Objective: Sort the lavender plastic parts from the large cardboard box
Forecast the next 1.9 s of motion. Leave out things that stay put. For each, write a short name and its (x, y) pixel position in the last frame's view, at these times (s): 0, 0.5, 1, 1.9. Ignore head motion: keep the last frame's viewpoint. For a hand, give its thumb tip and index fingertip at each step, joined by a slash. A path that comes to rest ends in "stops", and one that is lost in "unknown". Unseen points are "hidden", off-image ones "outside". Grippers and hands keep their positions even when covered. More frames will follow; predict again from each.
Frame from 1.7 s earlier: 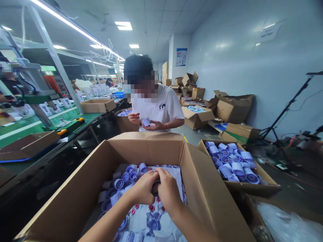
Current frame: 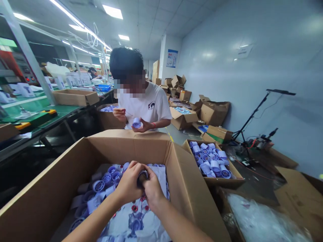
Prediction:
lavender plastic cup part: (143, 178) (141, 174) (143, 169) (140, 172)
left hand: (138, 187)/(145, 176) (144, 183)/(143, 170) (145, 175)/(147, 161) (141, 173)/(142, 166)
right hand: (138, 177)/(137, 166) (145, 167)/(143, 165) (147, 164)/(150, 160) (139, 180)/(141, 162)

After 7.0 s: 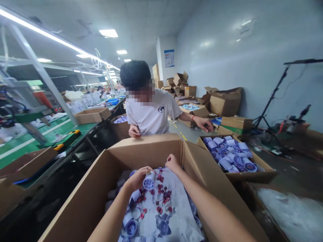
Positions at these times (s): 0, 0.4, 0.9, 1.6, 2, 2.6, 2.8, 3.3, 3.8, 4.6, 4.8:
lavender plastic cup part: (149, 181) (153, 183) (150, 178) (145, 164) (147, 167) (148, 169) (148, 169) (147, 169) (148, 171) (150, 171) (151, 173)
small red wired component: hidden (163, 163) (163, 163) (164, 161) (158, 169) (160, 171) (160, 173) (159, 171) (159, 170) (159, 171) (156, 173)
left hand: (151, 174)/(153, 174) (155, 179)/(162, 165) (151, 172)/(156, 159) (148, 171)/(146, 156) (148, 176)/(149, 160) (147, 178)/(151, 163) (147, 177)/(152, 162) (148, 178)/(152, 164) (147, 181)/(152, 166) (148, 182)/(155, 165) (151, 182)/(157, 166)
right hand: (167, 165)/(167, 162) (162, 164)/(162, 163) (158, 167)/(159, 163) (160, 166)/(161, 162) (154, 175)/(154, 171) (158, 175)/(153, 172) (157, 177)/(153, 175) (157, 175)/(154, 172) (158, 174)/(155, 172) (160, 173)/(152, 171) (155, 177)/(150, 172)

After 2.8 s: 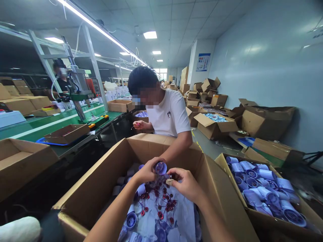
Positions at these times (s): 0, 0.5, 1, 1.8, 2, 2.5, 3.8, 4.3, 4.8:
lavender plastic cup part: (160, 168) (160, 169) (160, 170) (162, 171) (163, 173) (166, 171) (169, 175) stops
small red wired component: (172, 177) (172, 175) (172, 174) (172, 175) (168, 176) (168, 172) hidden hidden hidden
left hand: (158, 177)/(166, 163) (158, 178)/(165, 165) (157, 180)/(165, 167) (158, 181)/(168, 167) (160, 182)/(170, 168) (163, 181)/(172, 167) (166, 184)/(165, 159) (173, 175)/(167, 160) (174, 177)/(168, 164)
right hand: (169, 181)/(165, 177) (169, 178)/(167, 174) (170, 177)/(167, 174) (172, 177)/(164, 172) (167, 180)/(162, 172) (171, 174)/(165, 173) (166, 182)/(164, 167) (169, 177)/(167, 167) (171, 178)/(166, 169)

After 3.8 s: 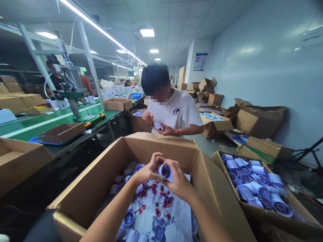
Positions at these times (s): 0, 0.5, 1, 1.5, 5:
left hand: (163, 181)/(162, 157) (170, 172)/(164, 157) (171, 174)/(165, 162) (167, 177)/(163, 164) (149, 172)/(148, 161)
right hand: (163, 179)/(161, 165) (166, 174)/(164, 164) (168, 175)/(163, 166) (169, 178)/(163, 168) (166, 221)/(164, 222)

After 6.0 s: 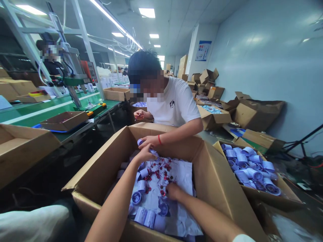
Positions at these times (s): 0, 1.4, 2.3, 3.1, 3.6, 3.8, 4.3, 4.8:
lavender plastic cup part: hidden (162, 161) (161, 159) (161, 159) (161, 161) (161, 160) (161, 156) (159, 153)
small red wired component: hidden (176, 160) (177, 157) (176, 159) (171, 166) (170, 167) (177, 157) (176, 160)
right hand: (168, 197)/(166, 197) (174, 160)/(174, 160) (175, 159)/(173, 156) (174, 161)/(172, 158) (170, 170)/(167, 168) (169, 170)/(166, 168) (175, 159)/(173, 156) (172, 164)/(170, 160)

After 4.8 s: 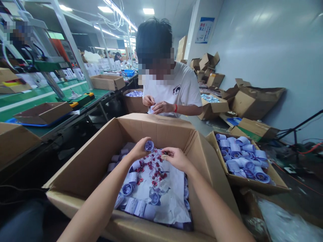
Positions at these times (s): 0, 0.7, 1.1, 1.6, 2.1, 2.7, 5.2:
lavender plastic cup part: (149, 145) (152, 150) (151, 151) (155, 154) (157, 154) (159, 154) hidden
left hand: (149, 152)/(152, 141) (148, 157)/(155, 148) (146, 156)/(156, 150) (148, 159)/(159, 152) (152, 161)/(160, 154) (153, 162)/(162, 153) unknown

